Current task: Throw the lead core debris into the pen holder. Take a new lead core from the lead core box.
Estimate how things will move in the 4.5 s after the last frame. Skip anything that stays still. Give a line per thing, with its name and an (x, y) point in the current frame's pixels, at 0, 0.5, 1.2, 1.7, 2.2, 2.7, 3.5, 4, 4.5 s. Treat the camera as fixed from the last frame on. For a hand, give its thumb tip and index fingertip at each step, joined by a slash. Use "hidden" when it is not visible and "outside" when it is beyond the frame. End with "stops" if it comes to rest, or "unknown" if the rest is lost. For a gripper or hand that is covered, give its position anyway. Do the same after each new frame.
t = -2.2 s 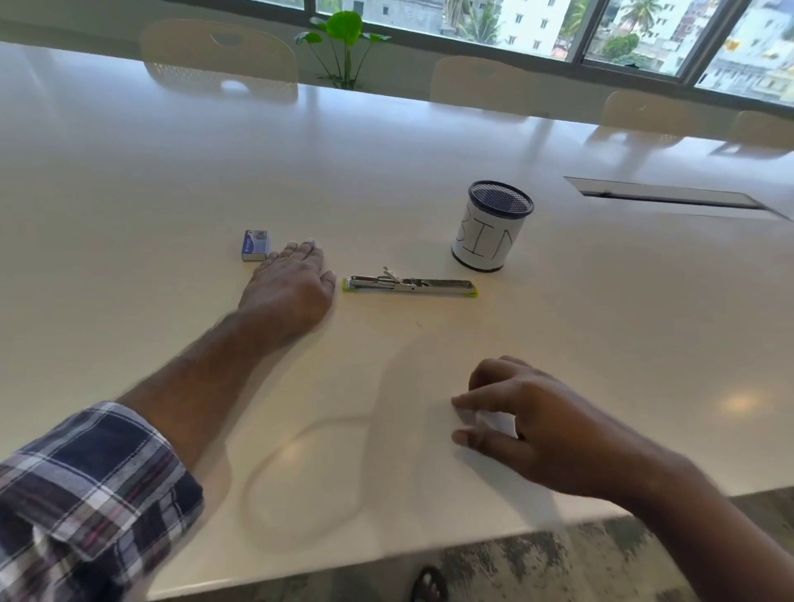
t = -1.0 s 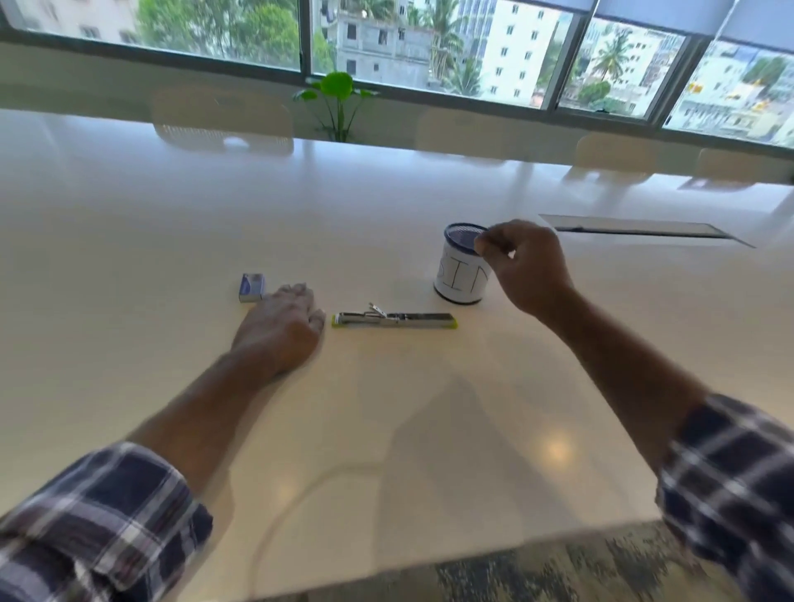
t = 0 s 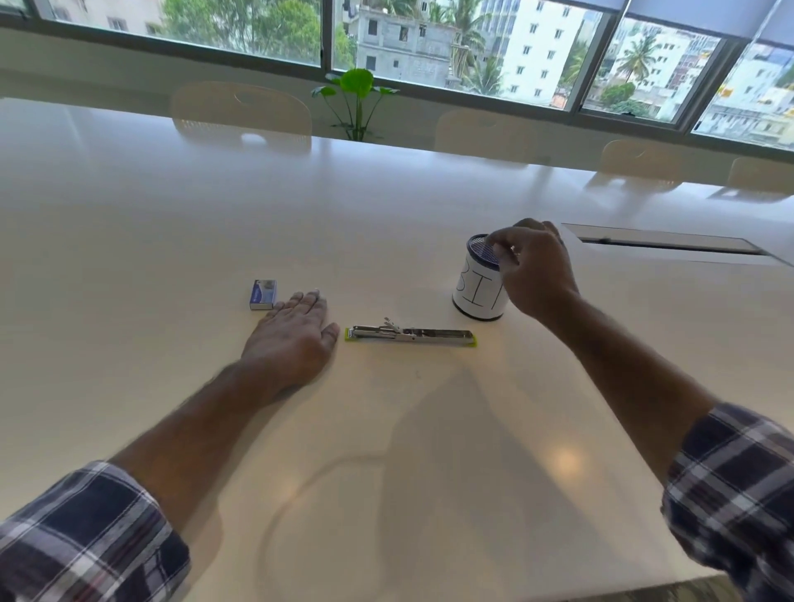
small blue staple box: (263, 294) (263, 294) (263, 294) (263, 294) (263, 294) (263, 294) (263, 294) (269, 289) (336, 275)
left hand: (335, 320)/(320, 290) (332, 322)/(319, 293) (330, 325)/(318, 300) (327, 325)/(316, 301) (328, 325)/(318, 302) (328, 324)/(319, 301) (328, 321)/(324, 317) (287, 302)/(248, 285) (336, 291)/(322, 260)
right hand: (498, 254)/(483, 250) (436, 375)/(418, 380) outside/(471, 541) (508, 578)/(504, 579) (504, 321)/(502, 320) (495, 249)/(499, 247) (464, 246)/(459, 253) (414, 279)/(408, 283) (400, 295)/(397, 280)

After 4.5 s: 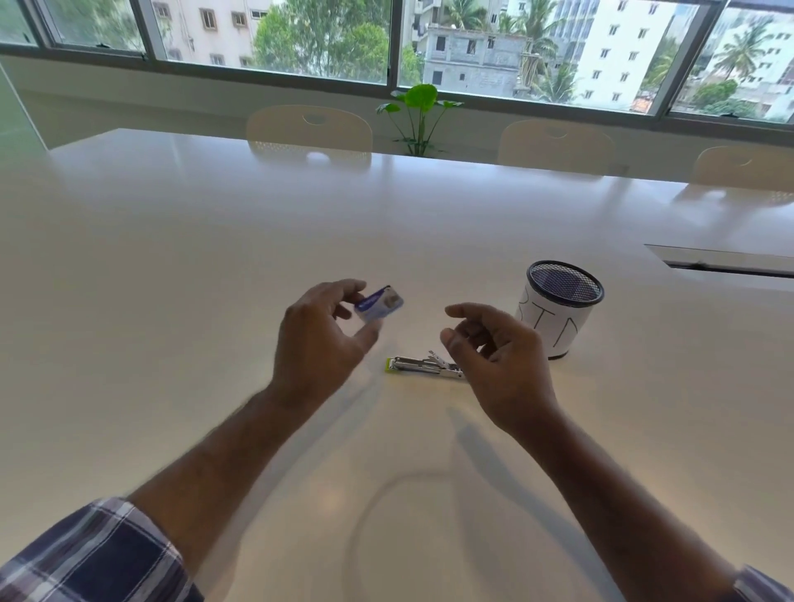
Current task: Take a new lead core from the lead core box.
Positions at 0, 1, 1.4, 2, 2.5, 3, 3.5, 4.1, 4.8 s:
small blue staple box: (378, 304) (430, 328) (448, 327) (453, 340) (430, 328) (421, 322) (428, 328) (427, 333) (429, 336)
left hand: (378, 321)/(366, 287) (431, 349)/(421, 311) (414, 351)/(429, 326) (451, 388)/(448, 312) (437, 370)/(433, 307) (430, 363)/(422, 310) (437, 371)/(433, 319) (438, 374)/(431, 322) (437, 380)/(434, 328)
right hand: (446, 331)/(444, 314) (453, 329)/(447, 329) (473, 318)/(461, 313) (470, 317)/(469, 308) (446, 342)/(441, 325) (434, 350)/(433, 339) (437, 345)/(441, 355) (449, 331)/(441, 345) (442, 349)/(431, 338)

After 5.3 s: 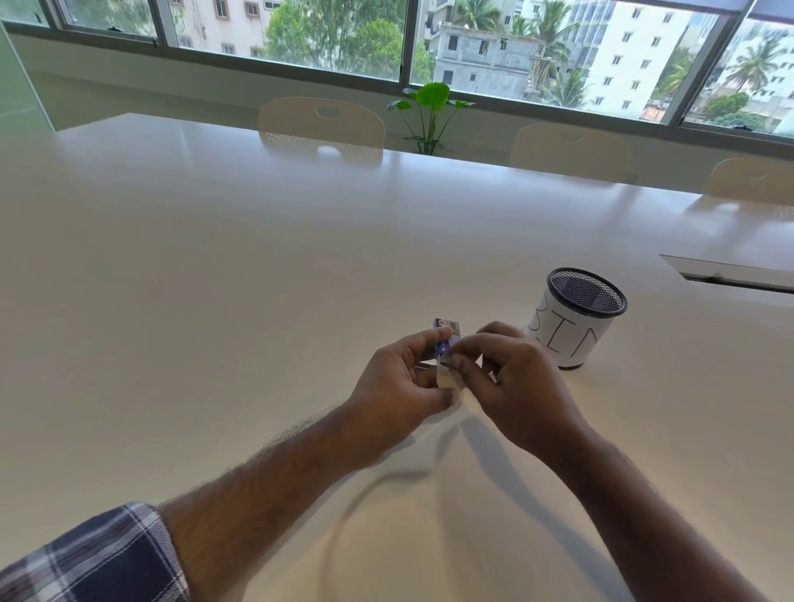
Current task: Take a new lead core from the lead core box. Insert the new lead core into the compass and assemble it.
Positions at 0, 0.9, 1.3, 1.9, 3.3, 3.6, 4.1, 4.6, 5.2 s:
metal stapler with yellow-green tips: (485, 374) (485, 374) (485, 374) (485, 374) (485, 374) (462, 359) (440, 348) (457, 332) (470, 337)
small blue staple box: (447, 343) (446, 339) (447, 341) (454, 339) (355, 320) stops
short silver strip of staples: (447, 362) (460, 341) (466, 331) hidden (510, 323) (480, 310) (455, 338) (456, 340) (449, 311)
left hand: (450, 396)/(452, 338) (450, 387)/(457, 330) (454, 373)/(454, 330) (453, 363)/(450, 317) (375, 331)/(366, 280) (438, 382)/(437, 354) (433, 377)/(432, 369) stops
right hand: (458, 359)/(447, 352) (450, 366)/(447, 365) (468, 340)/(469, 343) (469, 341)/(467, 341) (500, 325)/(486, 314) (475, 318)/(463, 292) (456, 342)/(440, 327) (456, 342)/(450, 332) (452, 312)/(444, 296)

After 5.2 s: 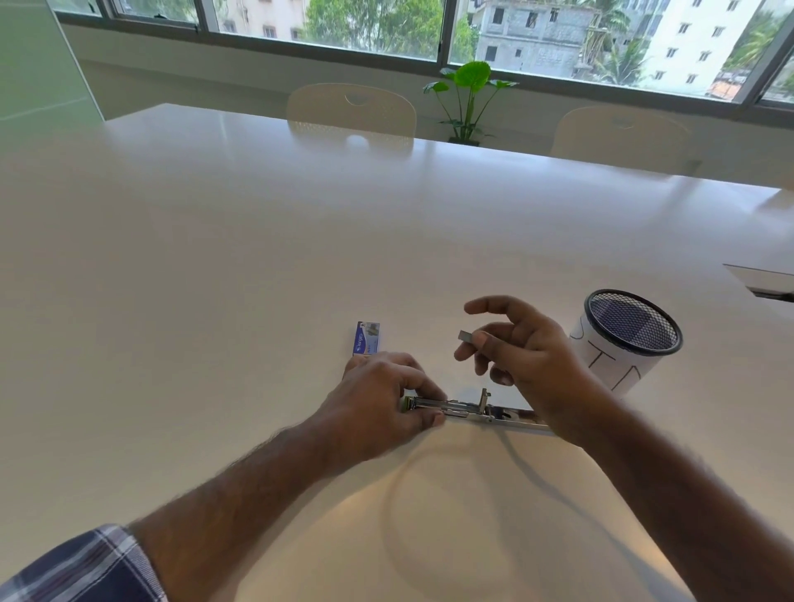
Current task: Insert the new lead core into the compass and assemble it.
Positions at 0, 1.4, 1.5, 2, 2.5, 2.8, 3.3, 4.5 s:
metal stapler with yellow-green tips: (476, 412) (436, 405) (437, 406) (449, 409) (452, 408) (469, 410) (448, 408) (480, 420)
right hand: (471, 338)/(461, 322) (451, 391)/(440, 392) (448, 391)/(437, 389) (448, 402)/(443, 402) (434, 414)/(412, 391) (484, 399)/(481, 393) (458, 402)/(461, 406) (503, 409)/(508, 387)

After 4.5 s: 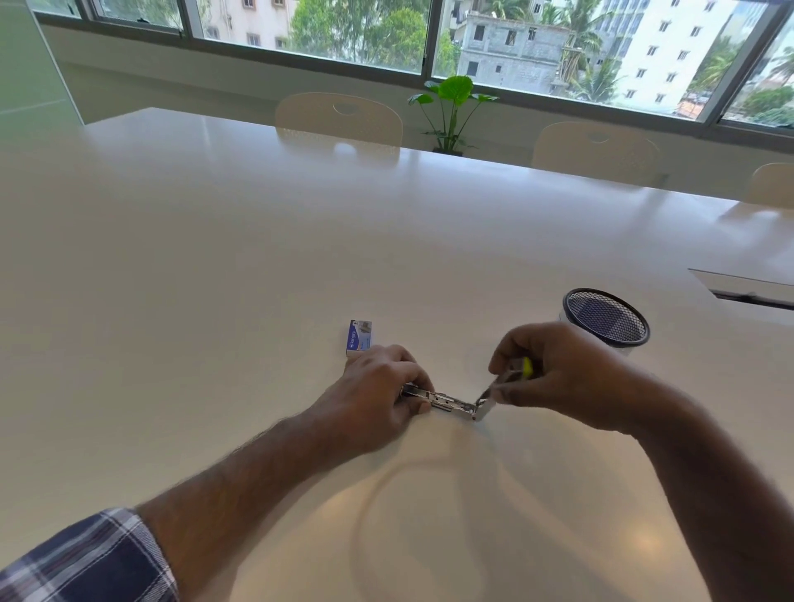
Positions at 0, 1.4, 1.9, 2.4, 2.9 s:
metal stapler with yellow-green tips: (469, 407) (448, 395) (461, 432) (465, 442) (467, 443)
left hand: (431, 403)/(435, 394) (437, 416)/(437, 380) (448, 457)/(445, 411) (451, 470)/(451, 409) (471, 437)/(444, 372)
right hand: (490, 398)/(495, 377) (454, 412)/(471, 422) (460, 449)/(463, 428) (466, 464)/(464, 424) (485, 433)/(495, 386)

